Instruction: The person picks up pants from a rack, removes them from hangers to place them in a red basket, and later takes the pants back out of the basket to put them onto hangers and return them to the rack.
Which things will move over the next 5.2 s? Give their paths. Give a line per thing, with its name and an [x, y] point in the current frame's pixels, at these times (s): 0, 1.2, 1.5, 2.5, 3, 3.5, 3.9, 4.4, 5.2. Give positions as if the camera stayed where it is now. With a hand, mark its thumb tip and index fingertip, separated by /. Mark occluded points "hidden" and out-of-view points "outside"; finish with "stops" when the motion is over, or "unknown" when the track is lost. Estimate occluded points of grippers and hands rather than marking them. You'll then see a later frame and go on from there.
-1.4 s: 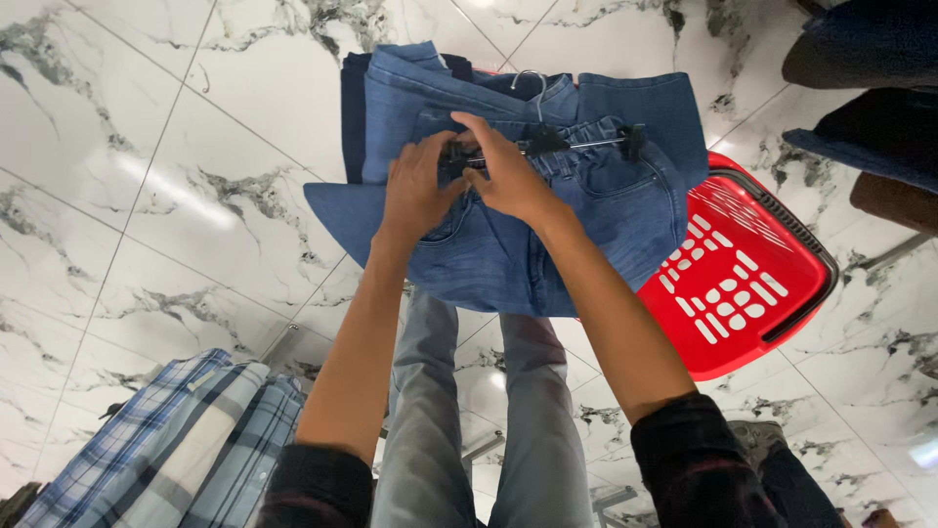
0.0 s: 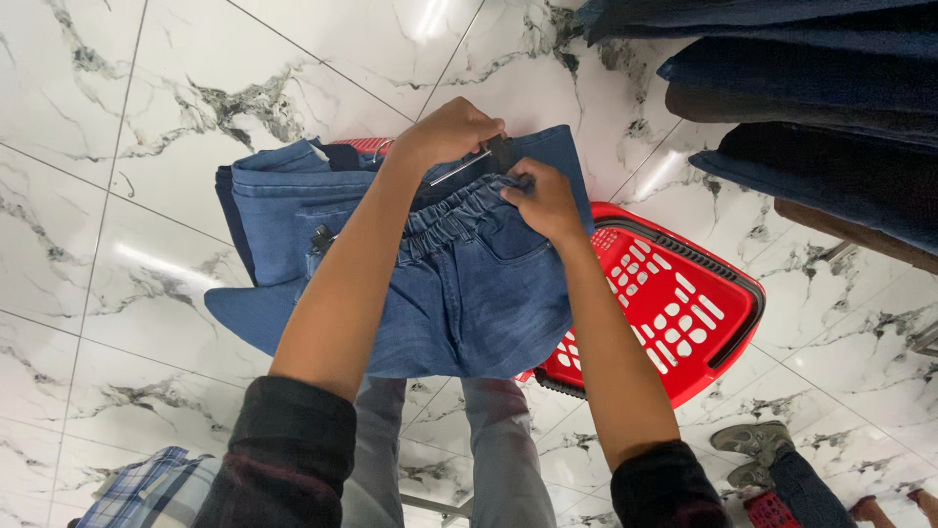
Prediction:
blue elastic-waist jeans: [462, 286] [463, 286] [464, 287] [456, 287] [456, 289] [448, 292] [430, 300] [429, 322] outside
black and chrome clip hanger: [425, 186] [395, 195] [400, 197] [407, 193] [409, 205] [416, 202] [401, 211] [415, 240] outside
left hand: [500, 124]/[500, 144] [485, 120]/[463, 111] [491, 137]/[459, 143] [492, 154]/[484, 152] [499, 162]/[492, 166] [375, 203]/[351, 188] [329, 263]/[309, 226] [323, 290]/[316, 274] outside
right hand: [503, 188]/[505, 176] [514, 192]/[510, 165] [517, 193]/[513, 162] [503, 199]/[501, 184] [508, 184]/[510, 184] [513, 181]/[512, 173] [404, 207]/[413, 191] [419, 243]/[421, 223] outside

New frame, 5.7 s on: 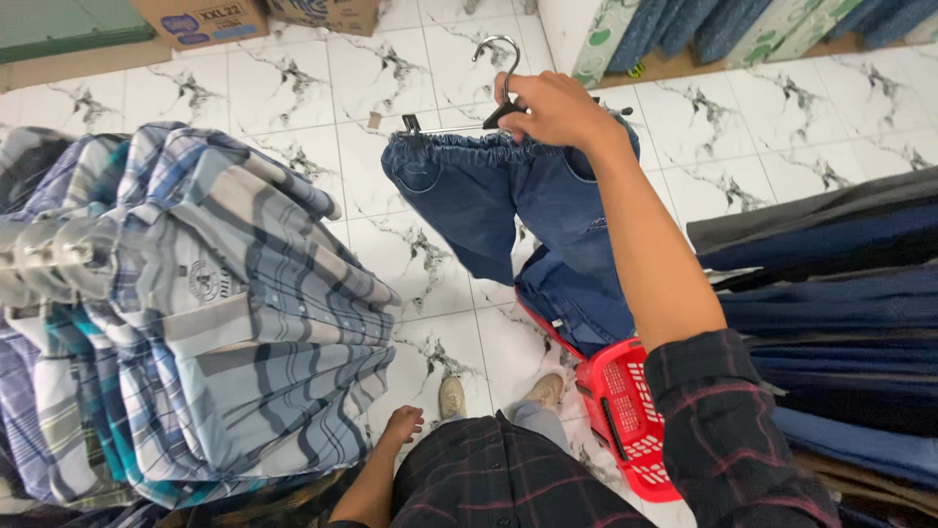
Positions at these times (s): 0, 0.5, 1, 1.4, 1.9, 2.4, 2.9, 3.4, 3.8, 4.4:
blue elastic-waist jeans: [513, 191] [417, 142] [388, 168] [422, 204] [538, 360] outside outside outside outside outside
black and chrome clip hanger: [509, 117] [411, 4] [391, 67] [438, 143] [604, 352] outside outside outside outside outside
left hand: [423, 405]/[424, 412] [418, 425]/[421, 429] [414, 419]/[417, 426] [424, 417]/[419, 419] [442, 428]/[437, 426] [502, 489]/[494, 479] [537, 524]/[529, 510] [646, 510]/[633, 505] outside outside
right hand: [502, 123]/[499, 110] [406, 8]/outside [386, 71]/[387, 57] [430, 143]/[422, 128] [589, 341]/[591, 346] outside outside outside outside outside

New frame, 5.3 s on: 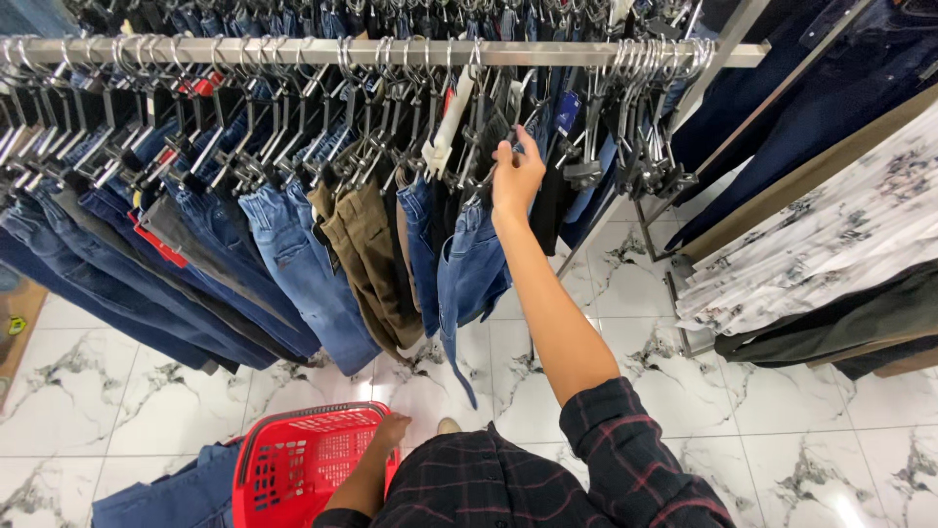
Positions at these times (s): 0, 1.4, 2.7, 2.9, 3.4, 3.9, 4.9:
blue elastic-waist jeans: [469, 271] [523, 253] [526, 229] [520, 223] [510, 224] [504, 215] [504, 213]
black and chrome clip hanger: [506, 147] [551, 109] [516, 124] stops
left hand: [417, 412]/[414, 421] [438, 422]/[435, 426] [470, 346]/[470, 348] [485, 301]/[461, 300] [463, 279]/[456, 284] [465, 280]/[451, 283] [456, 279]/[440, 283]
right hand: [505, 145]/[517, 125] [549, 117]/[542, 98] [533, 209]/[518, 212] [538, 269]/[533, 265] [530, 249]/[532, 238] [527, 224]/[530, 220] [523, 243]/[536, 232]

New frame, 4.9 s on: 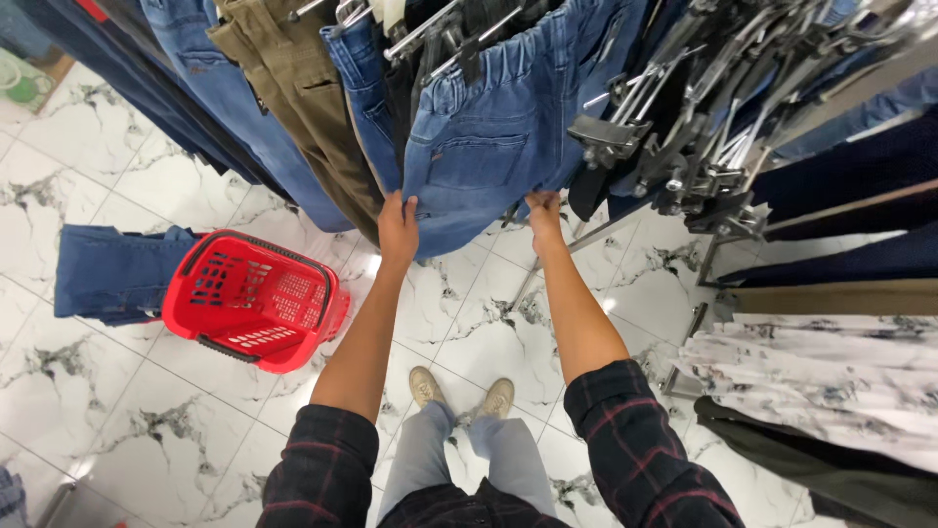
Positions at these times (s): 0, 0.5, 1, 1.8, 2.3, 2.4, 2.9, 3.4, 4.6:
blue elastic-waist jeans: [487, 147] [477, 147] [479, 155] [484, 157] [478, 162] [482, 158] [478, 141] [474, 161] [469, 193]
left hand: [412, 196]/[400, 191] [407, 189]/[399, 185] [415, 203]/[404, 202] [426, 220]/[420, 214] [422, 208]/[416, 214] [424, 203]/[420, 206] [427, 222]/[425, 222] [429, 241]/[429, 241] [433, 261]/[433, 255]
right hand: [527, 194]/[554, 189] [552, 176]/[548, 185] [539, 197]/[540, 203] [525, 208]/[523, 211] [513, 201]/[522, 203] [515, 198]/[526, 199] [505, 213]/[512, 204] [494, 236]/[501, 226] [482, 263]/[485, 252]

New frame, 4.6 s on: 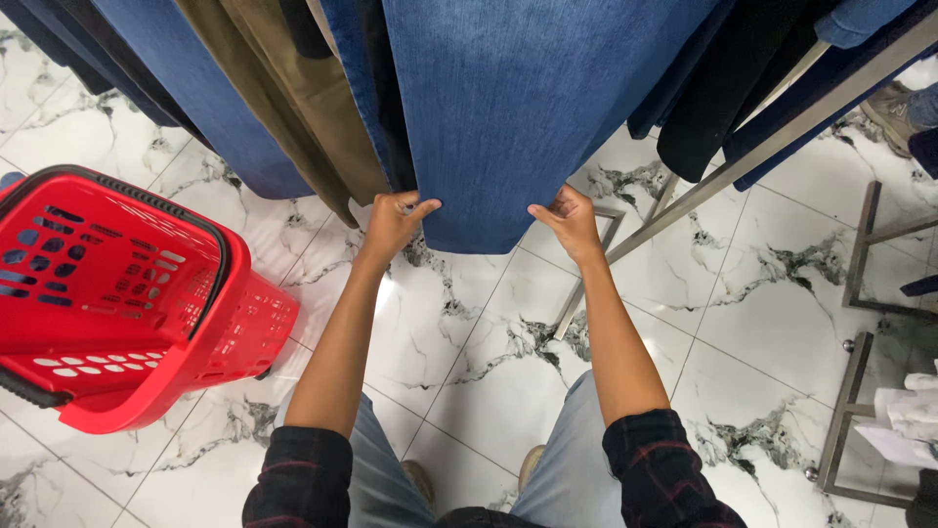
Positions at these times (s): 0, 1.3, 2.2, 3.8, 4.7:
blue elastic-waist jeans: [506, 88] [500, 134] [497, 160] hidden hidden
left hand: [437, 205]/[437, 197] [437, 251]/[435, 254] [439, 278]/[438, 273] [382, 447]/[378, 474] unknown
right hand: [528, 209]/[534, 189] [509, 249]/[513, 231] [507, 273]/[506, 256] [799, 325]/[760, 340] unknown

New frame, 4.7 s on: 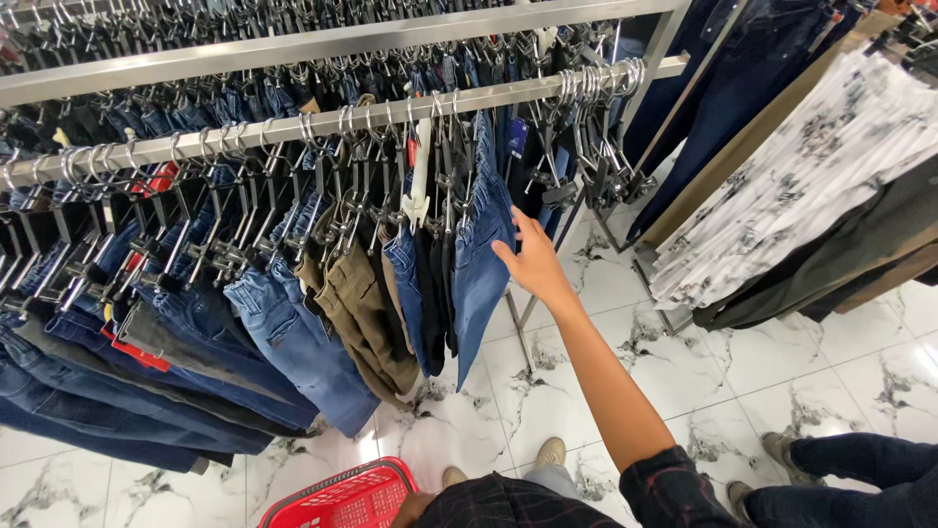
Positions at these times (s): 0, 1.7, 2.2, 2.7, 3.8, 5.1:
black and chrome clip hanger: [547, 147] [540, 147] [548, 145] [563, 152] [549, 445] [322, 518]
right hand: [498, 240]/[515, 206] [554, 181]/[559, 169] [566, 184]/[555, 191] [580, 188]/[576, 194] [599, 454]/[593, 454] [345, 521]/[351, 527]

